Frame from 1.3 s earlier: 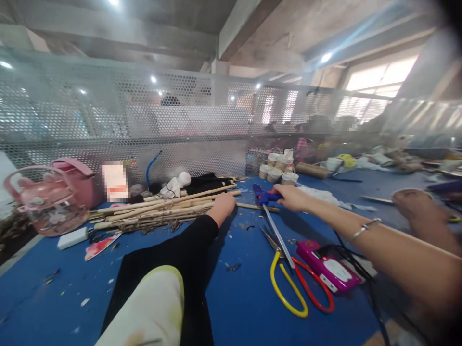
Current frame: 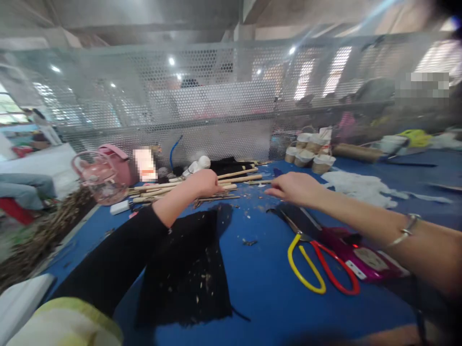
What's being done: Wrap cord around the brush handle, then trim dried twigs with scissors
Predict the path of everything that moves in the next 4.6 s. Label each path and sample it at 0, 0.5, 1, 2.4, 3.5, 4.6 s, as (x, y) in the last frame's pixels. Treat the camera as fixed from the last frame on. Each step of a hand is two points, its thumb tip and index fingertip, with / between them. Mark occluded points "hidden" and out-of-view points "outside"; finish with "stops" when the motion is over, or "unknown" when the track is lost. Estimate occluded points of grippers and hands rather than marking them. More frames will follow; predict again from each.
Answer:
black cloth: (189, 269) (193, 263) (197, 257) (190, 264) stops
left hand: (224, 190)/(214, 192) (202, 252)/(188, 254) (183, 237)/(184, 244) (143, 220)/(145, 217) (157, 205)/(164, 200) (172, 198)/(172, 199)
right hand: (266, 192)/(277, 195) (208, 243)/(215, 249) (216, 242)/(212, 230) (216, 203)/(209, 202) (192, 192)/(191, 191) (203, 180)/(201, 181)

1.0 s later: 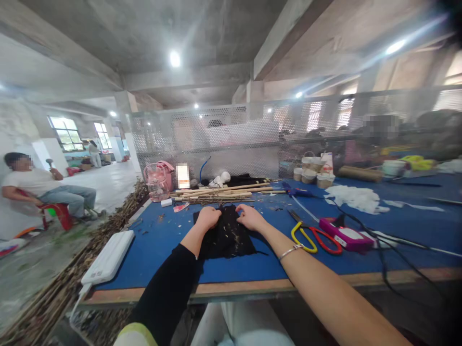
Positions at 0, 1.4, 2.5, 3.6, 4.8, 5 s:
left hand: (218, 213)/(218, 220) (190, 205)/(189, 205) (195, 200)/(199, 198) (206, 196)/(205, 198) (196, 201)/(202, 200) (198, 201)/(203, 201)
right hand: (240, 221)/(237, 214) (238, 201)/(233, 201) (219, 194)/(218, 194) (228, 185)/(226, 186) (214, 201)/(211, 201) (211, 200)/(206, 198)

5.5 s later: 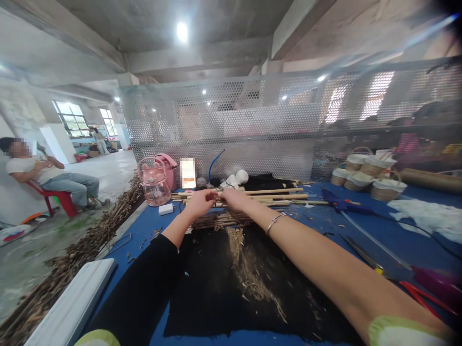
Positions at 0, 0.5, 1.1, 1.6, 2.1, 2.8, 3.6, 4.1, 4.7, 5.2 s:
small bunch of dried twigs: (217, 198) (231, 226) (238, 231) (251, 233) (257, 229) (255, 234) (258, 237) (258, 234) (263, 267) (240, 243)
left hand: (214, 201)/(218, 195) (225, 224)/(229, 218) (210, 245)/(212, 229) (217, 252)/(231, 238) (234, 250)/(246, 245) (252, 235)/(247, 224) (261, 274)/(248, 237) (257, 248)/(253, 231) (248, 236)/(248, 241) (227, 223)/(237, 228)
right hand: (224, 202)/(222, 203) (245, 253)/(242, 256) (280, 249)/(264, 241) (286, 240)/(278, 236) (289, 238)/(282, 234) (266, 245)/(259, 238) (286, 231)/(276, 222) (276, 240)/(264, 230) (292, 288)/(282, 249) (249, 258)/(240, 255)

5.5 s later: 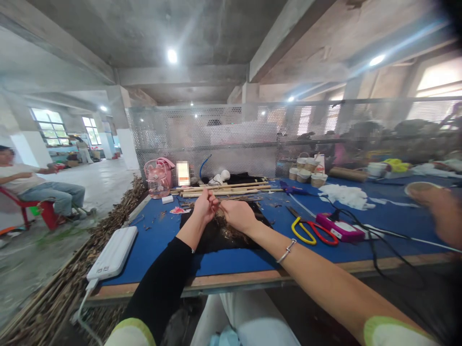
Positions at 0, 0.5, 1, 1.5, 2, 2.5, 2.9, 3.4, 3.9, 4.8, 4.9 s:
small bunch of dried twigs: (217, 204) (222, 207) (231, 206) (225, 205) (235, 191) (237, 199) (225, 199) (219, 208) (215, 211) (232, 204) (231, 202)
left hand: (206, 187)/(212, 195) (223, 198)/(225, 205) (231, 209)/(231, 218) (212, 197)/(213, 203) (234, 199)/(232, 201) (234, 207)/(231, 212) (222, 197)/(221, 201) (215, 202)/(215, 206) (211, 208)/(209, 210) (231, 207)/(230, 210) (231, 205)/(230, 207)
right hand: (223, 208)/(224, 212) (224, 219)/(229, 214) (220, 233)/(232, 227) (235, 207)/(247, 213) (242, 184)/(237, 187) (251, 186)/(245, 196) (244, 193)/(244, 206) (238, 198)/(242, 212) (234, 202)/(241, 216) (241, 204)/(235, 201) (234, 204)/(232, 205)

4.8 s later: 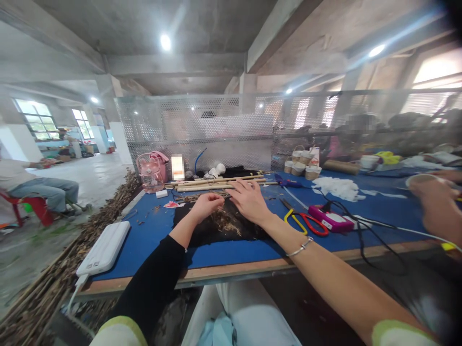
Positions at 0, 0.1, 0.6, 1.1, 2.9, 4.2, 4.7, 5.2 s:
yellow and red scissors: (301, 219) (301, 219) (301, 219) (301, 219) (237, 197) (234, 206) stops
small bunch of dried twigs: (224, 197) (224, 195) (220, 198) (195, 211) hidden (221, 197) (221, 195) (219, 194)
left hand: (224, 201)/(223, 204) (224, 198)/(223, 200) (223, 195)/(222, 194) (198, 191)/(200, 188) unknown
right hand: (233, 197)/(228, 194) (227, 197)/(225, 199) (218, 200)/(215, 204) (226, 196)/(225, 197) (225, 198)/(228, 187) (222, 208)/(223, 198) (222, 212)/(225, 195) (222, 212)/(225, 195)

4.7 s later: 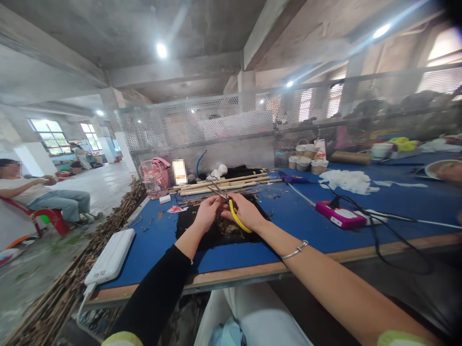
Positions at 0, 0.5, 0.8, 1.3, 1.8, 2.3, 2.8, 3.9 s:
left hand: (224, 197)/(226, 199) (222, 196)/(222, 199) (222, 198)/(222, 203) (214, 194)/(217, 196) (222, 202)/(221, 202) (222, 199)/(224, 200) (219, 198)/(222, 199) (218, 199)/(214, 198)

